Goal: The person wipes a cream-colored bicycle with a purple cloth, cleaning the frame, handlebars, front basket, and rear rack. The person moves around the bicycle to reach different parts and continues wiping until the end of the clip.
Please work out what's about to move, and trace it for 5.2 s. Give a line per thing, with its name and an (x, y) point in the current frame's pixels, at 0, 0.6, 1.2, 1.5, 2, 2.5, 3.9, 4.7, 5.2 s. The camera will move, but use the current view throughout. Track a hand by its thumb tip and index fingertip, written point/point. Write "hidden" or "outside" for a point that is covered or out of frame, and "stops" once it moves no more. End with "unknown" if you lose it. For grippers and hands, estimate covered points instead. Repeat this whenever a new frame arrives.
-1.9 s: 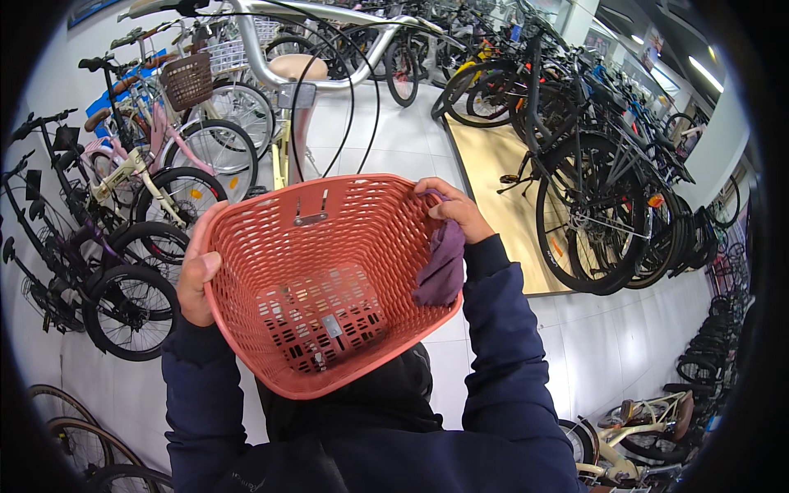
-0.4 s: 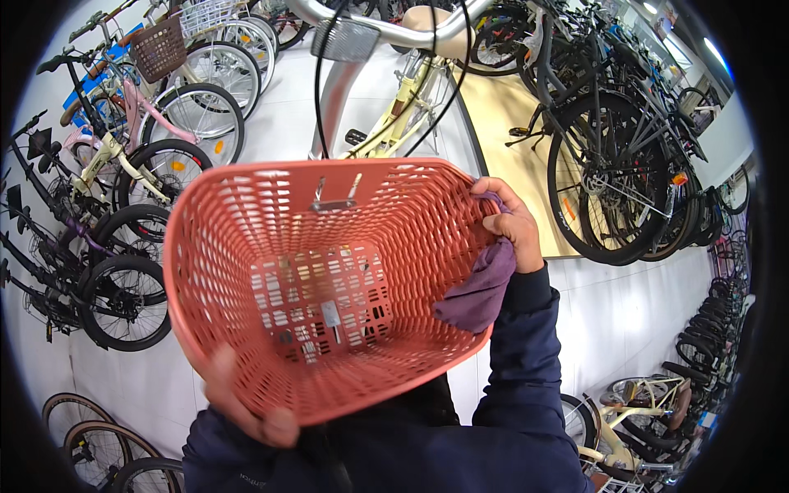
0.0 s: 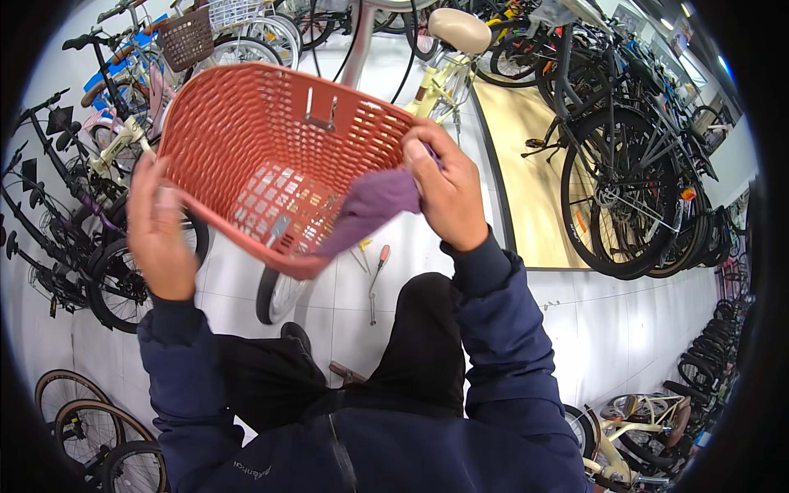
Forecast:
purple cloth: (374, 202) (460, 191) (355, 246) (314, 197) (310, 244) (272, 271) (260, 212) (250, 203) (264, 207)
cream bicycle with red basket: (401, 123) (359, 137) (327, 154) stops
left hand: (173, 195)/(173, 165) (199, 148)/(189, 176) (121, 187)/(131, 180) (104, 193)/(123, 202) (95, 214)/(110, 200) (269, 277)/(271, 269) (258, 222)/(256, 203) (253, 204)/(246, 202) (284, 205)/(268, 196)
right hand: (412, 148)/(409, 146) (511, 149)/(493, 146) (381, 211)/(372, 217) (318, 189)/(316, 185) (310, 234)/(306, 237) (277, 270)/(274, 272) (343, 290)/(345, 294) stops

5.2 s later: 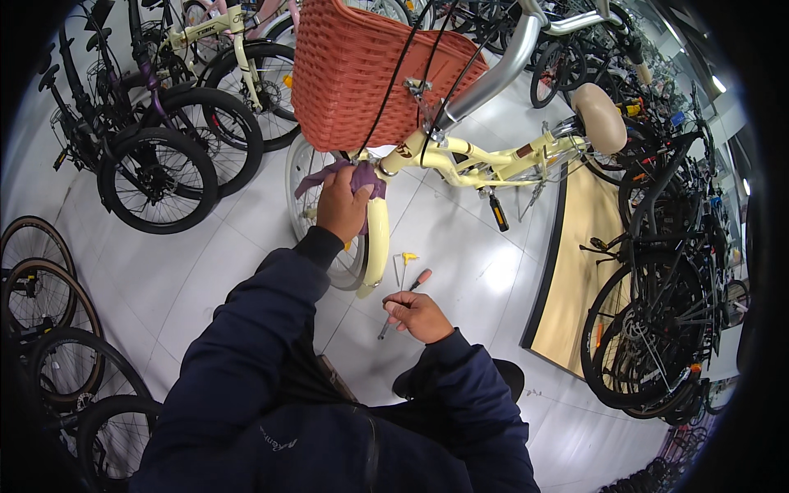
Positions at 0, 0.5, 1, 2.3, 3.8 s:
purple cloth: (345, 179) (348, 176) (347, 175) (396, 237) (450, 193)
left hand: (368, 189)/(355, 170) (372, 185)/(364, 167) (371, 191)/(366, 171) (392, 227)/(389, 226) (356, 197)/(348, 193)
right hand: (388, 306)/(384, 306) (386, 308)/(382, 307) (382, 306)/(378, 306) (395, 237)/(408, 219) (450, 192)/(456, 183)

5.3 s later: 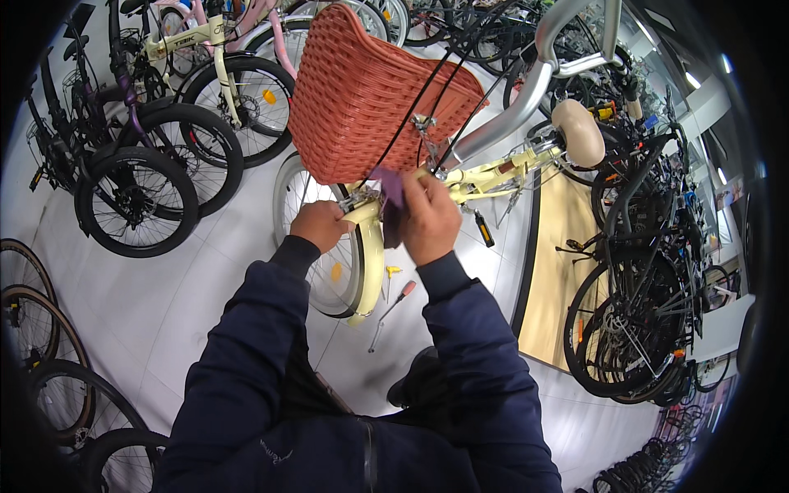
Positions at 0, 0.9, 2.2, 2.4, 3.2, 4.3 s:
purple cloth: (392, 201) (382, 243) (368, 210) (351, 218) (375, 218) (352, 221)
cream bicycle with red basket: (452, 182) (438, 187) stops
left hand: (350, 226)/(337, 221) (350, 228)/(339, 221) (345, 208)/(337, 216) (335, 201)/(327, 210) (344, 209)/(333, 219) (326, 218)/(317, 222)
right hand: (406, 201)/(404, 182) (380, 258)/(382, 242) (350, 233)/(352, 218) (358, 236)/(376, 214) (414, 211)/(410, 215) (376, 203)/(373, 207)

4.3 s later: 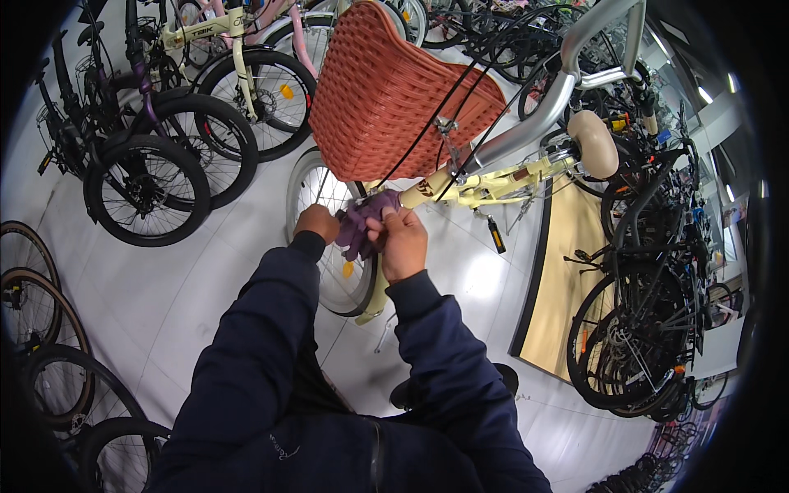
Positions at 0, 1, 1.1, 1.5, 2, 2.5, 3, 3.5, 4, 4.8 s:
purple cloth: (366, 221) (375, 223) (346, 213) (326, 178) (303, 214) (341, 222) (322, 221) (286, 192) (311, 252) (309, 241)
cream bicycle with red basket: (451, 189) (451, 189) (451, 189) (449, 190) (452, 189) (445, 191) (445, 190) (445, 189) (441, 200) (467, 214)
left hand: (339, 217)/(330, 220) (366, 207)/(373, 212) (337, 185)/(341, 185) (329, 187)/(324, 182) (311, 235)/(301, 233) (335, 236)/(337, 218) (322, 244)/(324, 232) (283, 196)/(288, 187) (305, 250)/(305, 246) (316, 222)/(312, 230)
right hand: (392, 204)/(389, 208) (380, 247)/(380, 240) (389, 254)/(388, 243) (384, 285)/(398, 258) (378, 286)/(401, 258) (374, 284)/(397, 254) (374, 284)/(397, 254) (375, 283)/(397, 254) (398, 286)/(411, 254) (425, 279)/(436, 257)

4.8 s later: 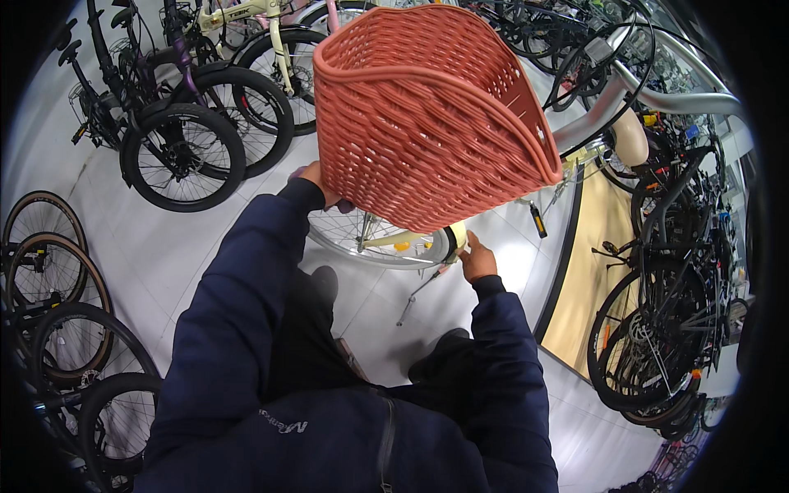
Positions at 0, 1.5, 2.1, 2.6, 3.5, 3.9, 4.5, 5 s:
purple cloth: (344, 205) (382, 254) (395, 269) (405, 280) (400, 263) (406, 258) (399, 259) hidden
cream bicycle with red basket: (499, 191) (520, 215) (516, 233) (508, 200) stops
left hand: (352, 186)/(347, 194) (377, 252)/(381, 240) (377, 291)/(379, 285) (363, 233)/(368, 227) (380, 230)/(383, 222) (385, 226)/(391, 219) stops
right hand: (455, 253)/(467, 233) (398, 290)/(406, 274) (377, 267)/(382, 257) (445, 264)/(443, 256) (409, 266)/(400, 249) (417, 261)/(411, 246) (391, 275)/(397, 260) (382, 274)/(393, 258)

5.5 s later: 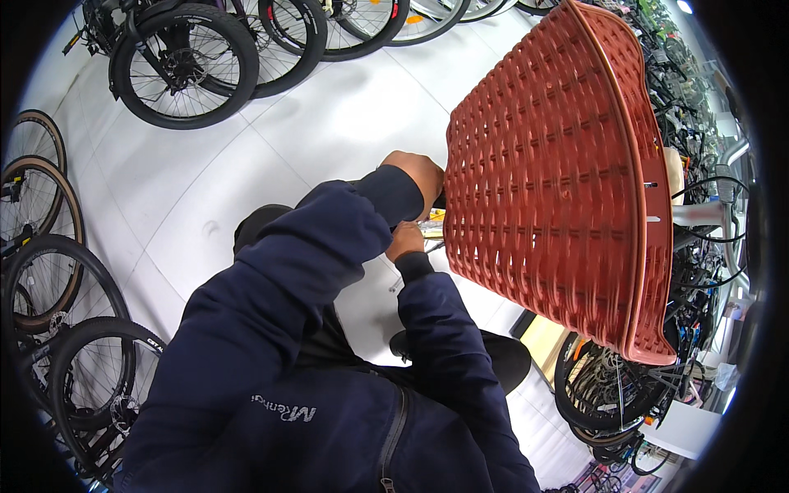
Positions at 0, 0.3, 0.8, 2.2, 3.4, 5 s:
purple cloth: hidden hidden hidden (395, 246) (466, 292) (483, 301)
cream bicycle with red basket: (558, 213) (559, 212) (560, 215) (556, 207) (568, 178) (394, 108)
left hand: (414, 205)/(422, 194) (419, 206)/(422, 192) (417, 204)/(419, 191) (412, 183)/(417, 178) (381, 157)/(380, 134) (288, 61)/(284, 38)
right hand: (382, 236)/(396, 211) (381, 233)/(400, 212) (390, 213)/(396, 212) (428, 243)/(431, 235) (490, 287)/(489, 282) (507, 277)/(504, 275)

